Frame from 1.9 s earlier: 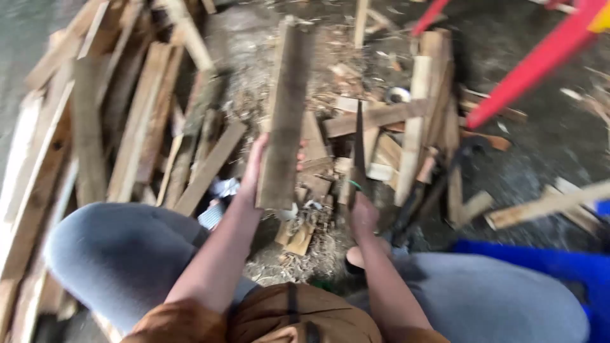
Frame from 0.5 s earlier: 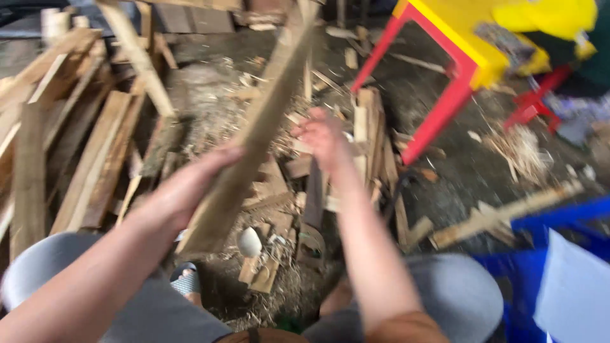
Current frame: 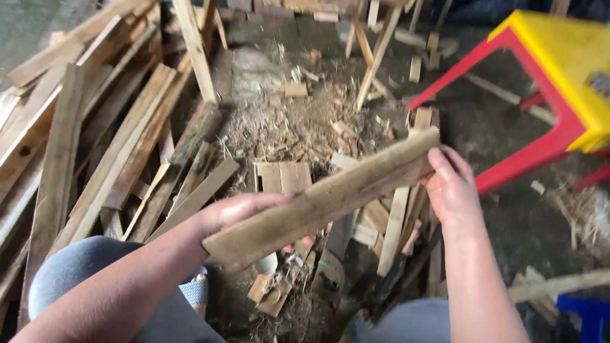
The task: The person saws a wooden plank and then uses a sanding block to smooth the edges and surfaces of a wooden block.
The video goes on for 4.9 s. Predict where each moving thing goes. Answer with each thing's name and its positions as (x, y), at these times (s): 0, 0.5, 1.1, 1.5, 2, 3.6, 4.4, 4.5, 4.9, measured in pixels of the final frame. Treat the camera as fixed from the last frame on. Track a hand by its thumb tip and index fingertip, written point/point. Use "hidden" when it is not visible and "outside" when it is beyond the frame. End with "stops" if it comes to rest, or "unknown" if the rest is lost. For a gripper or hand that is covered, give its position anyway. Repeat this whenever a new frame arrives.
short flat wooden plank: (324, 200) (383, 143) (358, 149) (333, 171) (349, 165) (237, 140) (257, 189) (258, 195) (259, 198)
small curved piece of sandpaper: (266, 261) (266, 261) (266, 261) (266, 261) (266, 261) (258, 254) (309, 195) (290, 188) (259, 194)
left hand: (297, 194)/(314, 207) (231, 138)/(237, 125) (263, 132)/(283, 135) (261, 141)/(276, 144) (246, 141)/(270, 142) (209, 124)/(204, 113) (239, 167)/(242, 167) (236, 172)/(239, 174) (241, 171)/(244, 178)
right hand: (435, 150)/(435, 146) (468, 141)/(462, 141) (442, 146)/(437, 146) (416, 156)/(416, 159) (438, 160)/(438, 162) (273, 269)/(269, 263) (317, 209)/(320, 204) (299, 205)/(301, 197) (240, 215)/(249, 199)

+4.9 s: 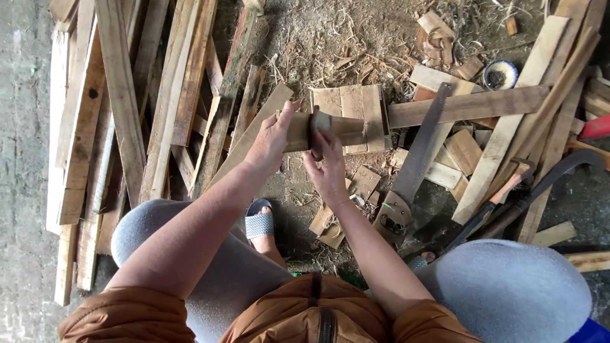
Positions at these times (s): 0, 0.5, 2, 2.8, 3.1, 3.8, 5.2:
short flat wooden plank: (322, 131) (316, 130) (322, 132) (328, 125) (325, 122) (317, 120) (332, 118)
small curved piece of sandpaper: (320, 129) (356, 136) (337, 116) (309, 116) (321, 114) (353, 130) (300, 183)
left hand: (292, 100)/(301, 103) (275, 88)/(299, 102) (307, 130)/(316, 127) (293, 84)/(309, 99) (288, 82)/(299, 92) (278, 79)/(288, 87) (324, 94)/(324, 81)
right hand: (302, 151)/(311, 131) (345, 160)/(343, 151) (332, 143)/(327, 130) (313, 149)/(303, 135) (324, 147)/(318, 134) (348, 148)/(345, 140) (318, 195)/(316, 184)

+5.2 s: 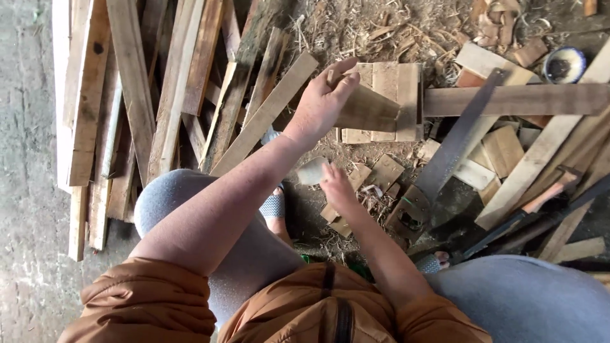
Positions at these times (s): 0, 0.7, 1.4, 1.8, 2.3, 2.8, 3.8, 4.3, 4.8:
short flat wooden plank: (360, 107) (360, 104) (351, 109) (376, 143) (388, 126) (413, 146) (401, 128) (388, 132) (379, 140)
small curved piece of sandpaper: (313, 171) (312, 171) (371, 150) (391, 131) (407, 108) (392, 138) (374, 153) (409, 135) (426, 137)
left hand: (356, 78)/(355, 61) (352, 80)/(353, 66) (345, 80)/(347, 63) (369, 105)/(382, 90) (345, 86)/(362, 66) (365, 110)/(382, 89) (323, 81)/(348, 73) (315, 82)/(349, 75) (345, 99)/(363, 91)
right hand: (328, 182)/(328, 171) (320, 194)/(310, 189) (380, 148)/(382, 142) (391, 129)/(392, 119) (389, 149)/(395, 126) (362, 164)/(372, 161) (358, 165)/(354, 145) (386, 149)/(380, 135) (419, 139)/(407, 149)

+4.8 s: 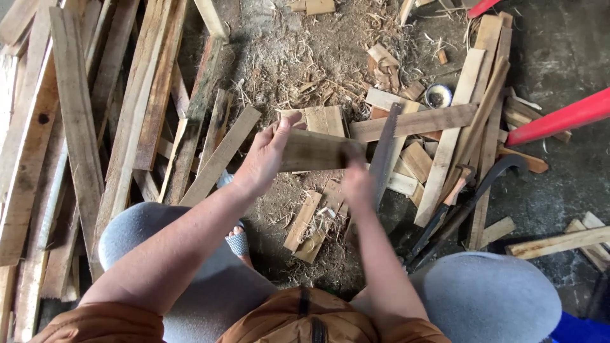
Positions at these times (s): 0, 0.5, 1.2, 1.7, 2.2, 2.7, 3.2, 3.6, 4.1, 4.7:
short flat wooden plank: (316, 151) (363, 155) (383, 155) (384, 153) (385, 149) (377, 136) (364, 131) (305, 125) (316, 138) (324, 149)
small curved piece of sandpaper: (354, 155) hidden hidden (369, 139) hidden hidden hidden (392, 136) (315, 144) (301, 156)
left hand: (287, 120)/(300, 118) (355, 228)/(371, 207) (462, 256)/(449, 233) unknown
right hand: (349, 157)/(342, 167) (384, 160)/(369, 150) (402, 153)/(399, 155) (404, 151)/(401, 152) (406, 150)/(402, 149) (398, 143)/(393, 145) (388, 143)/(382, 136) (399, 149)/(404, 141) (300, 167)/(310, 150) (295, 179)/(290, 168)

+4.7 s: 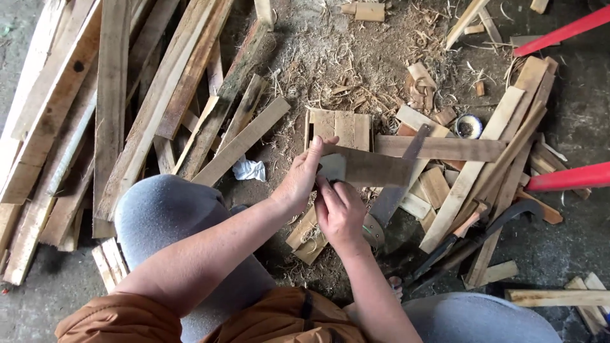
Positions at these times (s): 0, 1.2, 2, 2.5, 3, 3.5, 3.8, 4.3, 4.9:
short flat wooden plank: (362, 167) (358, 173) (363, 158) (390, 162) (379, 176) (360, 165) (377, 146) (427, 149) (399, 145)
small curved piece of sandpaper: (332, 168) (351, 169) (407, 162) (399, 162) (414, 179) (395, 167) (451, 145) (448, 128) (473, 144)
left hand: (320, 135)/(345, 143) (318, 142)/(338, 145) (331, 134)/(343, 133) (352, 135)/(366, 138) (349, 141)/(361, 151) (341, 143)/(340, 142) (316, 120)/(329, 117) (350, 126)/(370, 123) (332, 120)/(352, 116)
right hand: (321, 188)/(319, 177) (339, 185)/(336, 173) (405, 177)/(407, 165) (391, 183)/(401, 159) (413, 175)/(417, 161) (388, 184)/(394, 159) (444, 172)/(445, 168) (440, 153)/(440, 121) (452, 155)/(450, 137)

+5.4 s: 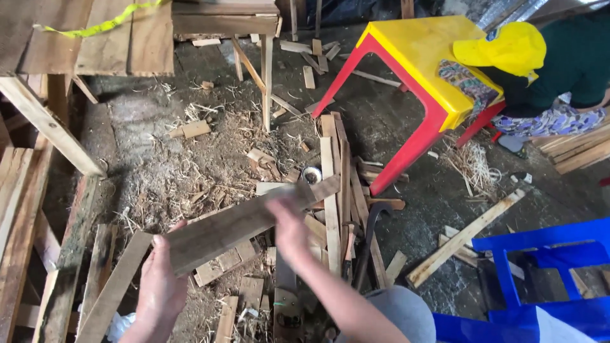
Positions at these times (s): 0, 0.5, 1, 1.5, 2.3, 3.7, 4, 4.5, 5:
short flat wooden plank: (238, 226) (244, 233) (217, 222) (213, 229) (287, 223) (201, 268) (196, 267) stops
small curved piece of sandpaper: (281, 197) (266, 203) (251, 207) (300, 205) hidden (232, 264) (206, 266) (231, 264) (242, 264)
left hand: (161, 234)/(188, 222) (172, 240)/(200, 230) (136, 234)/(160, 222) (142, 248)/(158, 230) (229, 276)/(227, 243) (167, 250)/(180, 255) (146, 244)/(173, 243) (146, 241)/(170, 240) (159, 235)/(177, 235)
right hand: (277, 214)/(268, 200) (268, 223)/(259, 206) (249, 218)/(247, 220) (302, 211)/(301, 206) (332, 191)/(324, 189) (234, 281)/(225, 267) (209, 279)/(201, 273) (228, 287)/(221, 278) (243, 282)/(240, 275)

